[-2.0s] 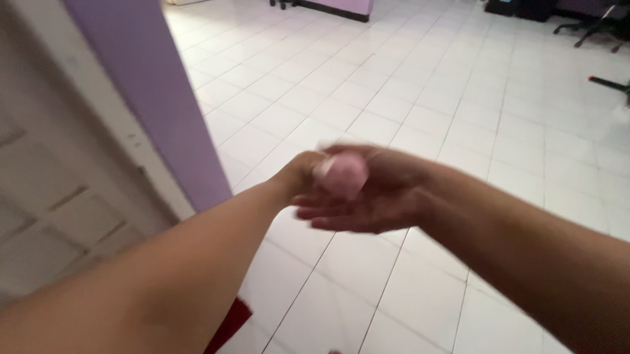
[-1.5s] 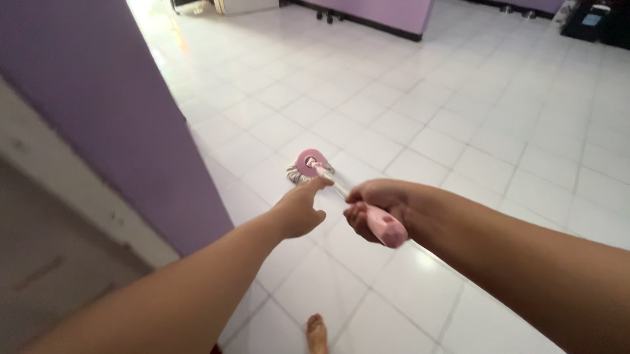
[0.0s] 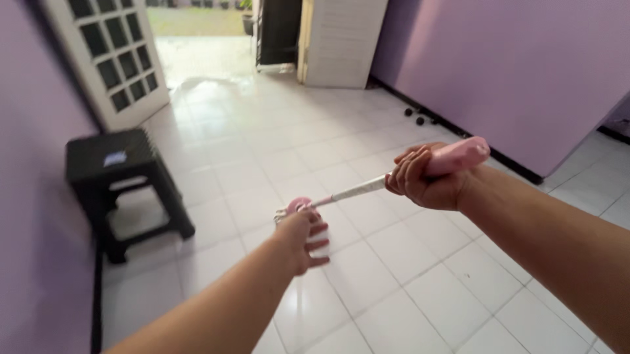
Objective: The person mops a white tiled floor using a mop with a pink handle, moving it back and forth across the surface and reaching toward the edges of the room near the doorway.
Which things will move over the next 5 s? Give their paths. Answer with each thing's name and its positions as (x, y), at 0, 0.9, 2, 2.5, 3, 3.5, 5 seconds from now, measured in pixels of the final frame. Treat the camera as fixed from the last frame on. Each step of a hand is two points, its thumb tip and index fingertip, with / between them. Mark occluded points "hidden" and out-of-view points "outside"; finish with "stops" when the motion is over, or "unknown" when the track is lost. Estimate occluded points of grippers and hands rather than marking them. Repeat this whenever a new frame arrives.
mop with pink handle: (374, 185) (293, 103) (225, 56) (204, 39) (215, 55) (210, 37) (220, 52)
left hand: (315, 213)/(321, 217) (235, 88)/(244, 93) (221, 56)/(223, 69) (175, 20)/(185, 26) (182, 25)/(190, 30) (175, 16)/(182, 20) (185, 20)/(191, 22)
right hand: (399, 155)/(397, 165) (296, 100)/(300, 99) (235, 45)/(232, 49) (214, 24)/(214, 24) (218, 56)/(219, 56) (213, 24)/(212, 26) (243, 58)/(237, 57)

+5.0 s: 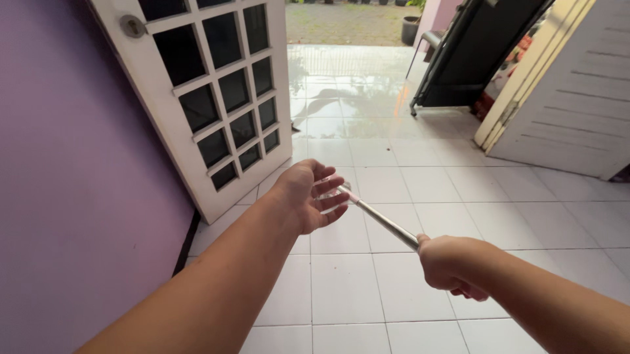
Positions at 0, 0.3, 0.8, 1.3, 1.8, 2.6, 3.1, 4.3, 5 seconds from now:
mop with pink handle: (384, 221) (373, 196) (359, 157) (363, 145) (356, 139) (355, 141) (342, 151) (352, 182) (322, 197)
left hand: (321, 170)/(333, 173) (317, 164)/(327, 165) (306, 141)/(314, 142) (295, 127)/(302, 127) (289, 115)/(301, 112) (294, 112)/(307, 108) (280, 130)/(289, 128) (304, 169)/(318, 165) (302, 205)/(301, 190)
right hand: (445, 274)/(422, 236) (418, 234)/(406, 206) (399, 184)/(392, 165) (408, 167)/(396, 155) (410, 150)/(383, 143) (415, 162)/(389, 149) (353, 179)/(358, 175) (355, 199)/(363, 198) (309, 188)/(315, 195)

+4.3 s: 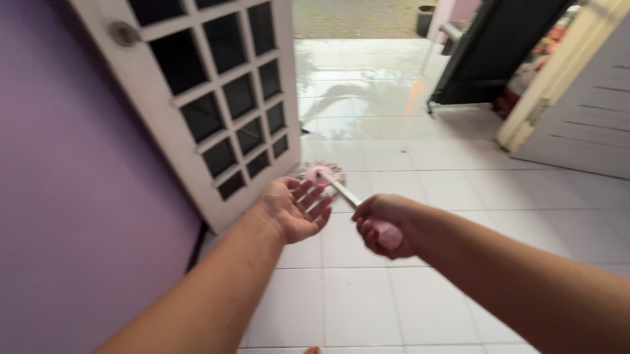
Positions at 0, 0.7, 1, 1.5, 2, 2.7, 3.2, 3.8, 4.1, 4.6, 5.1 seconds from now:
mop with pink handle: (350, 199) (314, 222) (243, 155) (269, 85) (241, 70) (273, 44) (286, 39) (295, 27) (307, 30) (302, 24) (298, 24)
left hand: (297, 183)/(313, 179) (294, 225)/(295, 206) (282, 174)/(302, 189) (281, 111)/(276, 108) (259, 79)/(257, 90) (272, 105)/(255, 98) (310, 85)/(303, 95) (314, 39)/(308, 44) (328, 21)/(320, 26) (324, 15)/(318, 20) (319, 30)/(312, 36)
right hand: (354, 218)/(363, 218) (299, 212)/(305, 219) (231, 127)/(249, 180) (307, 139)/(305, 135) (284, 131)/(280, 114) (260, 53)/(275, 68) outside (329, 139)/(317, 125) (329, 139)/(331, 132) (329, 129)/(328, 109) (331, 122)/(318, 99)

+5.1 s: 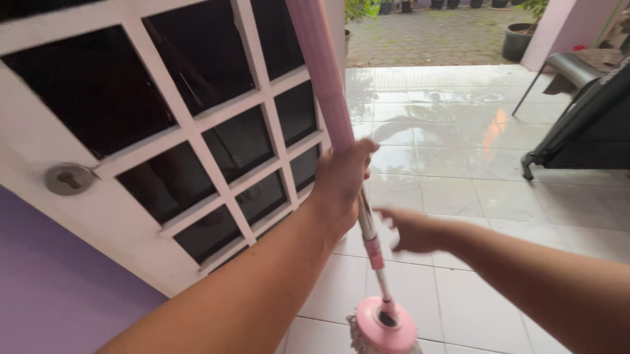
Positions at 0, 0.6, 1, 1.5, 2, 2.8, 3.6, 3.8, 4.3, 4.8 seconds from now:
mop with pink handle: (341, 133) (382, 161) (348, 199) (351, 230) outside hidden outside outside outside outside
left hand: (378, 144)/(364, 151) (390, 220)/(377, 193) (385, 229)/(364, 211) (376, 285)/(338, 208) outside outside outside outside outside outside
right hand: (387, 252)/(369, 207) (369, 193)/(369, 191) (350, 233)/(350, 230) (351, 283)/(354, 270) outside unknown

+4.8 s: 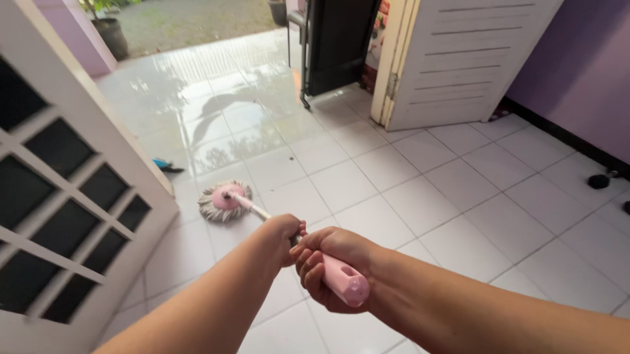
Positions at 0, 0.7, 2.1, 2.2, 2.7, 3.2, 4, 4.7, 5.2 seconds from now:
mop with pink handle: (295, 239) (336, 198) (386, 173) (390, 170) (370, 147) (359, 149) (419, 130) (349, 154) (427, 143)
left hand: (303, 220)/(302, 224) (327, 192)/(330, 193) (383, 178)/(386, 181) (388, 169)/(392, 172) (384, 152)/(382, 162) (359, 164)/(365, 165) (410, 138)/(413, 139) (344, 165)/(356, 168) (422, 154)/(426, 155)
right hand: (294, 244)/(303, 246) (356, 213)/(362, 212) (392, 176)/(396, 172) (398, 171)/(404, 168) (423, 150)/(436, 148) (387, 140)/(402, 138) (439, 129)/(448, 124) (389, 150)/(379, 142) (448, 144)/(457, 140)

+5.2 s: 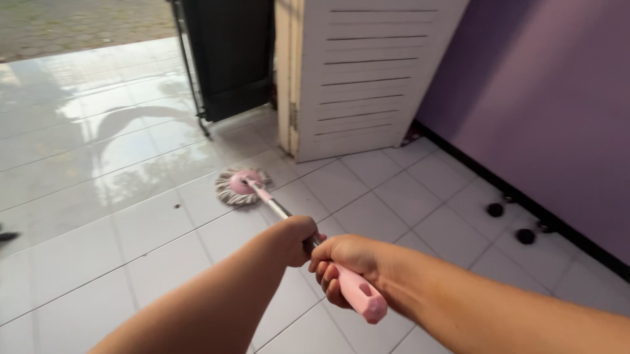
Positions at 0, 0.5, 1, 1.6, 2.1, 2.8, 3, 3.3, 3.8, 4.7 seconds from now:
mop with pink handle: (305, 236) (296, 220) (216, 258) (292, 234) (360, 213) (359, 184) (367, 195) (373, 196) (346, 165) (373, 192)
left hand: (314, 233)/(318, 237) (298, 214)/(302, 216) (227, 240)/(233, 252) (296, 229)/(303, 233) (364, 195)/(367, 214) (312, 175)/(315, 194) (314, 175)/(321, 194) (320, 174)/(326, 191) (289, 173)/(297, 188) (303, 164)/(315, 179)
right hand: (311, 264)/(322, 258) (297, 248)/(304, 243) (250, 278)/(257, 271) (307, 255)/(315, 247) (380, 229)/(394, 224) (374, 201)/(383, 199) (375, 205)/(389, 205) (375, 201)/(396, 204) (349, 168)/(361, 169) (374, 197)/(393, 196)

